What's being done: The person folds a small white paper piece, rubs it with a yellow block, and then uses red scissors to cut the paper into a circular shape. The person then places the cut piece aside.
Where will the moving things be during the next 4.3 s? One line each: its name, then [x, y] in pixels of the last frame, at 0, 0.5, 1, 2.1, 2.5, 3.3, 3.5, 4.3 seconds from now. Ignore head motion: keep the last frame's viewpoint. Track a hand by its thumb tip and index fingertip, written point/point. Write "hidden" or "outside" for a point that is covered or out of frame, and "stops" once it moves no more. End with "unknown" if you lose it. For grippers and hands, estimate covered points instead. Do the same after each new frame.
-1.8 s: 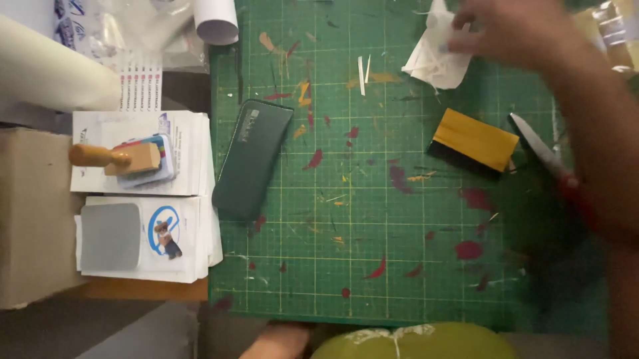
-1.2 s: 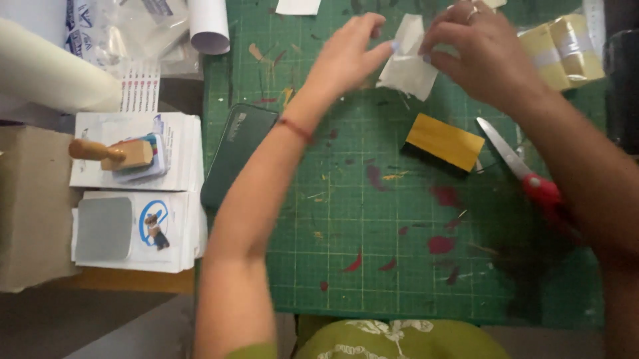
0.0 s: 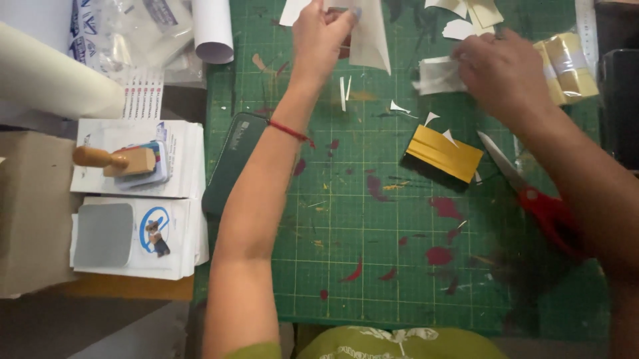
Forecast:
notched translucent paper sheet: [369, 35] [357, 63] [373, 31] [344, 64] stops
small square of white transfer paper: [439, 75] [445, 64] [435, 65] [403, 50] [330, 26] [346, 50] [347, 50] [351, 138]
left hand: [354, 12]/outside [343, 72]/[338, 42] [347, 32]/[348, 11] [375, 38]/[384, 33] [309, 16]/[315, 18] [318, 49]/[325, 39] [321, 57]/[326, 38] [317, 127]/[331, 96]
right hand: [459, 60]/[458, 56] [494, 27]/[492, 10] [449, 54]/[448, 52] [463, 11]/[452, 21] [399, 62]/[400, 55] [413, 54]/[423, 46] [422, 42]/[411, 33] [384, 134]/[379, 133]

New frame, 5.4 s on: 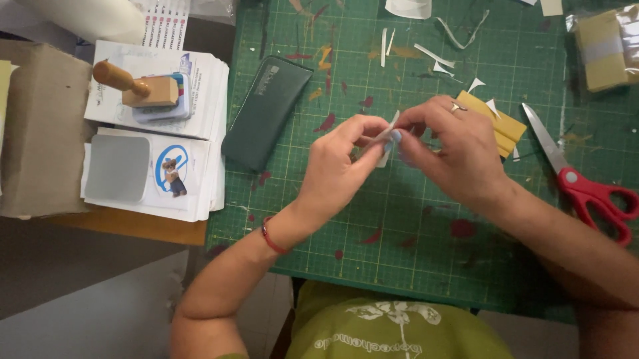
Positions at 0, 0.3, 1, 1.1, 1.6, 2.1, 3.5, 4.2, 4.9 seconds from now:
small square of white transfer paper: [386, 138] [398, 150] [392, 136] [389, 131] [392, 142] [380, 206] [377, 169] [372, 160] [401, 110]
left hand: [388, 143]/[391, 135] [389, 148]/[396, 131] [383, 144]/[389, 132] [384, 145]/[389, 133] [382, 146]/[391, 138] [369, 195]/[377, 200] [354, 159]/[349, 165] [363, 146]/[359, 156] [385, 158]/[395, 149]
right hand: [393, 134]/[398, 126] [397, 128]/[401, 125] [393, 134]/[400, 129] [395, 130]/[401, 129] [403, 128]/[403, 128] [490, 37]/[492, 44] [442, 97]/[452, 85] [381, 176]/[385, 177] [405, 134]/[400, 138]

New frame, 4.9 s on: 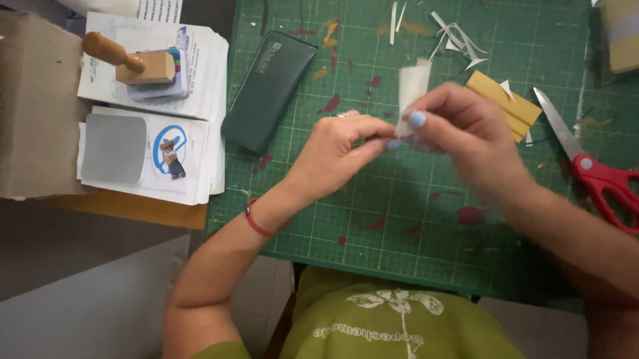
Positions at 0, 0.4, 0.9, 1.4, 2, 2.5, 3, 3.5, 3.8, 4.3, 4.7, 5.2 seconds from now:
small square of white transfer paper: [412, 92] [412, 85] [396, 94] [393, 83] [397, 93] [398, 96] [406, 96] [413, 121] [423, 121] [414, 101] [407, 88] [412, 74]
left hand: [393, 143]/[404, 133] [394, 130]/[393, 120] [372, 118]/[376, 118] [369, 110]/[375, 110] [370, 114]/[380, 112] [372, 115]/[381, 114] [380, 117]/[389, 113] [394, 131]/[404, 128] [399, 136]/[414, 129] [388, 119]/[399, 115] [381, 109]/[391, 104] [378, 112]/[387, 107]
right hand: [416, 118]/[411, 121] [414, 109]/[408, 114] outside [486, 3]/[483, 11] [472, 26]/[486, 14] [474, 21]/[487, 3] outside [395, 108]/[412, 110] [448, 74]/[446, 74] outside outside/[523, 2] [429, 97]/[426, 89]

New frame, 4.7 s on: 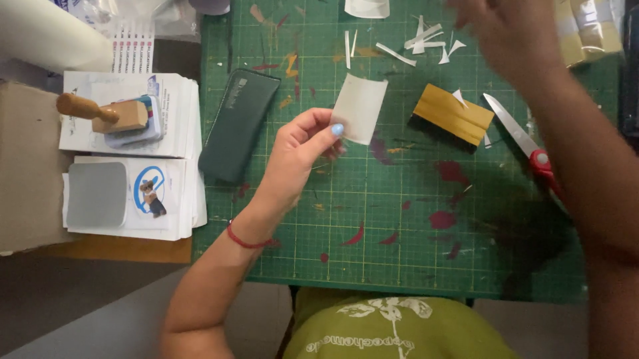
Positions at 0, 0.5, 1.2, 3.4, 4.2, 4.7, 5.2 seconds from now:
small square of white transfer paper: [359, 109] [361, 96] [337, 120] [367, 192] [351, 209] [361, 211] [343, 213]
left hand: [338, 130]/[348, 124] [335, 134]/[345, 127] [342, 151]/[353, 149] [359, 219]/[355, 231] [344, 235]/[344, 247] [347, 239]/[352, 245] [315, 242]/[334, 217]
right hand: [455, 2]/[456, 21] [379, 115]/[376, 108] [397, 93]/[397, 87] [461, 1]/[469, 5] [454, 21]/[464, 16] [418, 105]/[387, 99] [372, 210]/[376, 213]

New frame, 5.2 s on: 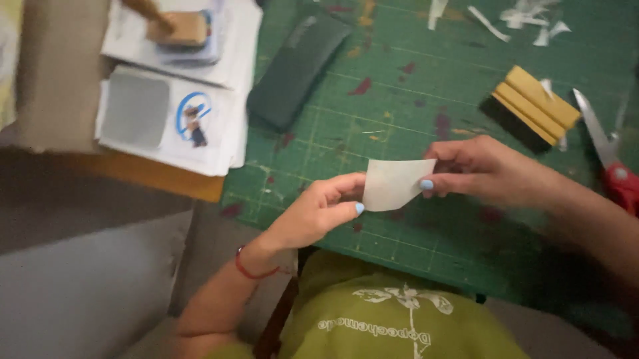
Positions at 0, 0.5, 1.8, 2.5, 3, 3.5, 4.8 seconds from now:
small square of white transfer paper: [395, 183] [314, 194] [329, 164] [408, 149] [407, 150] [407, 150] [413, 156]
white paper with round blue decal: [195, 113] [195, 113] [299, 78] [445, 161] [439, 164] [439, 163] [420, 163]
left hand: [361, 207]/[386, 185] [295, 205]/[312, 187] [312, 177]/[330, 160] [408, 160]/[434, 148] [410, 162]/[433, 147] [409, 161]/[433, 146] [403, 156]/[415, 144]
right hand: [426, 187]/[427, 191] [301, 126]/[288, 113] [316, 60]/[301, 55] [464, 158]/[459, 139] [455, 156]/[452, 135] [453, 154]/[451, 133] [494, 129]/[484, 122]

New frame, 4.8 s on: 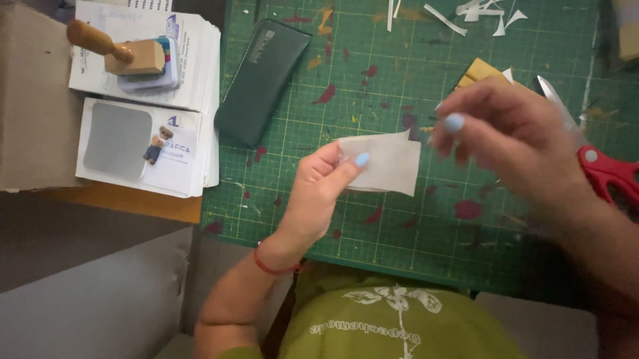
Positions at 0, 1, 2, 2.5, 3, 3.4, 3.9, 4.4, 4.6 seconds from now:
small square of white transfer paper: [375, 160] [375, 143] [402, 167] [398, 169] [397, 162] [383, 163] [385, 171] [390, 164] [383, 168]
white paper with round blue decal: [385, 166] [381, 149] [402, 167] [398, 169] [397, 162] [384, 167] [386, 172] [390, 165] [383, 172]
yellow squeegee block with black edge: [481, 75] [481, 75] [481, 85] [448, 107] [414, 130] [387, 149] [391, 134] [409, 115] [381, 151]
left hand: [365, 161]/[377, 147] [361, 145]/[370, 126] [391, 215]/[384, 174] [367, 206]/[371, 184] [388, 219]/[385, 188] [392, 221]/[389, 195] [389, 223]/[390, 196] stops
right hand: [447, 127]/[438, 121] [403, 172]/[393, 174] [481, 107]/[504, 57] unknown

